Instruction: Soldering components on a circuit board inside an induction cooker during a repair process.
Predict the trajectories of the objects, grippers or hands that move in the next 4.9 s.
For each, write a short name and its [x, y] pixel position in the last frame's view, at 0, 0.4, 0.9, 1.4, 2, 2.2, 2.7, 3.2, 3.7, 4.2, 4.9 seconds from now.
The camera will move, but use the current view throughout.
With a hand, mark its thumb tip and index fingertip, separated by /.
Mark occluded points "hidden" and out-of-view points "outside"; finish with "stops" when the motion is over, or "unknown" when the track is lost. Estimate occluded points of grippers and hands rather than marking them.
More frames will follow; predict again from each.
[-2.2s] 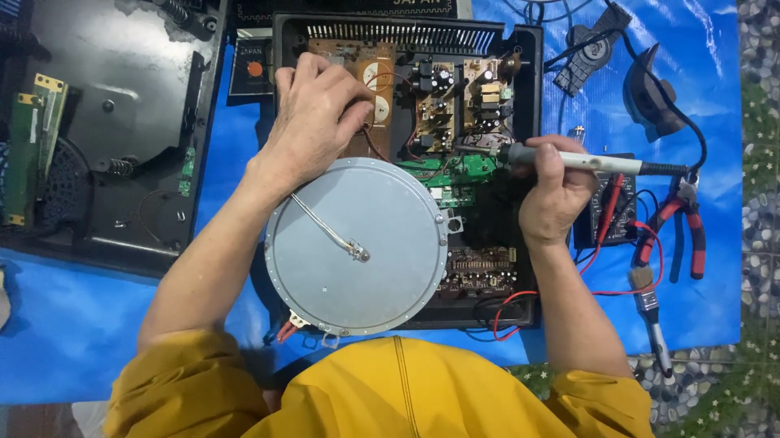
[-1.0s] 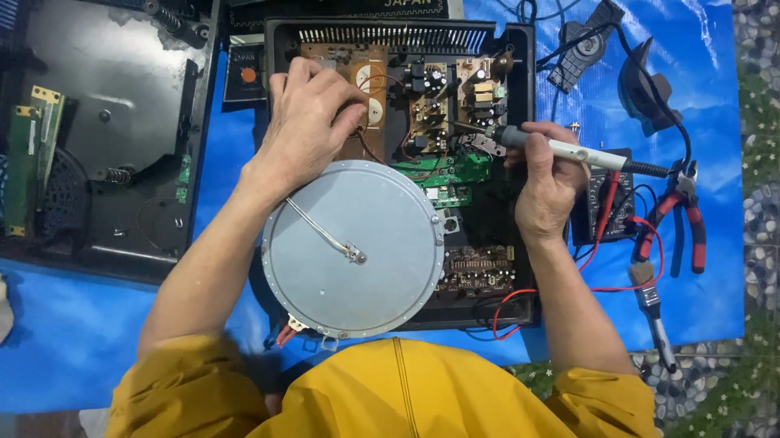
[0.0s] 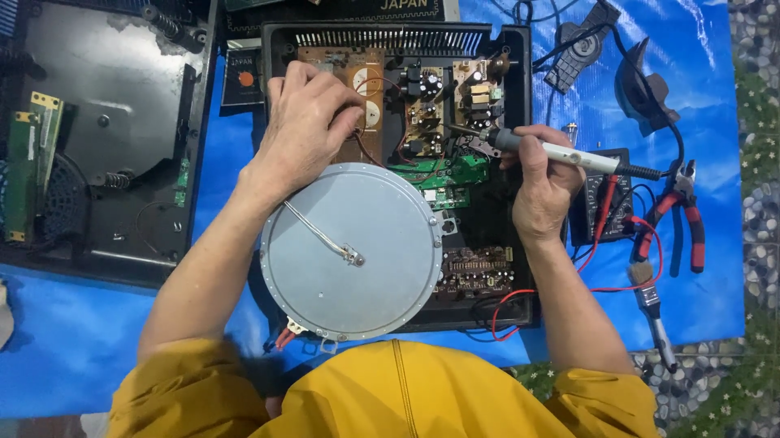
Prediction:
white and grey soldering iron: [552, 151] [551, 152] [552, 153] [553, 151] [552, 151] [552, 152] [549, 156] [559, 156] [542, 160] [548, 159] [524, 172]
right hand: [527, 137]/[519, 135] [527, 138]/[516, 137] [528, 139]/[517, 138] [529, 137]/[519, 135] [528, 138]/[518, 136] [528, 138]/[518, 136] [523, 144]/[515, 142] [536, 145]/[522, 143] [518, 152]/[505, 150] [525, 149]/[513, 147] [496, 166]/[488, 156]

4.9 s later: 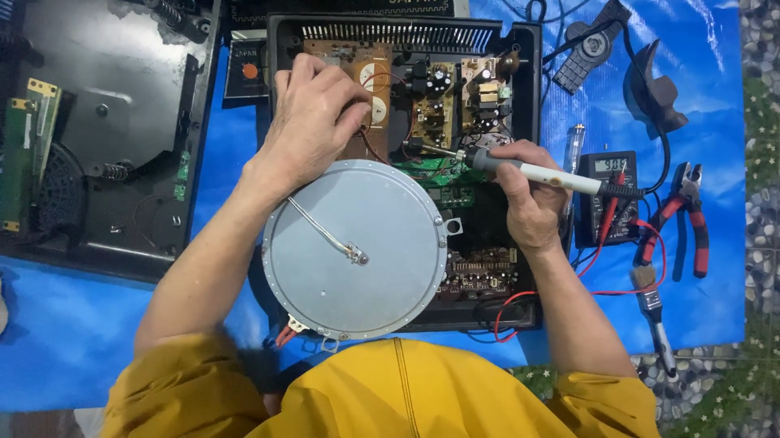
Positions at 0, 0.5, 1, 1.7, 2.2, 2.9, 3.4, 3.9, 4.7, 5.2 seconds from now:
white and grey soldering iron: [533, 173] [534, 169] [536, 167] [551, 161] [542, 168] [533, 173] stops
left hand: [365, 105]/[366, 105] [367, 107]/[363, 103] [407, 148]/[402, 147] [410, 149]/[392, 158] stops
right hand: [504, 166]/[495, 156] [506, 162]/[497, 154] [506, 159]/[496, 150] [527, 149]/[515, 145] [514, 155]/[505, 149] [510, 157]/[500, 153] [508, 160]/[500, 156] [515, 159]/[507, 156] [509, 159]/[502, 152] [503, 159]/[501, 152]

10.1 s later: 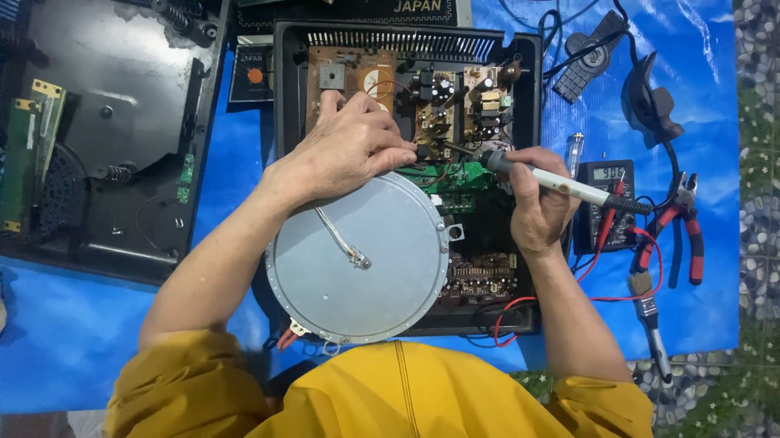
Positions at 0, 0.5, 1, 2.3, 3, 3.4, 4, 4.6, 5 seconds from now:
right hand: [519, 162]/[511, 159] [528, 164]/[519, 161] [525, 161]/[516, 159] [536, 159]/[525, 158] [535, 159]/[522, 160] [535, 160]/[523, 160] [536, 160]/[523, 159] [532, 159]/[519, 160] [528, 159]/[517, 159]

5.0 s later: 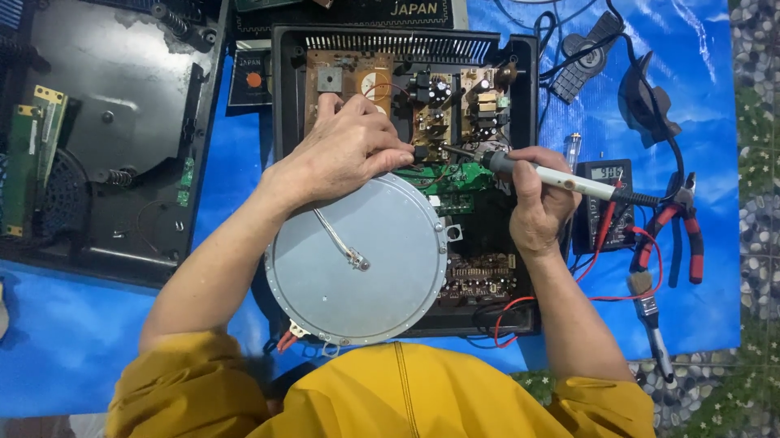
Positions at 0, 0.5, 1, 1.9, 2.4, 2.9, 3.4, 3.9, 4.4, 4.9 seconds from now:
white and grey soldering iron: [545, 175] [554, 175] stops
right hand: [525, 159]/[514, 159] [539, 159]/[527, 158] [542, 157]/[527, 157] [544, 159]/[530, 160] [543, 158]/[531, 159] [539, 158]/[527, 157] stops

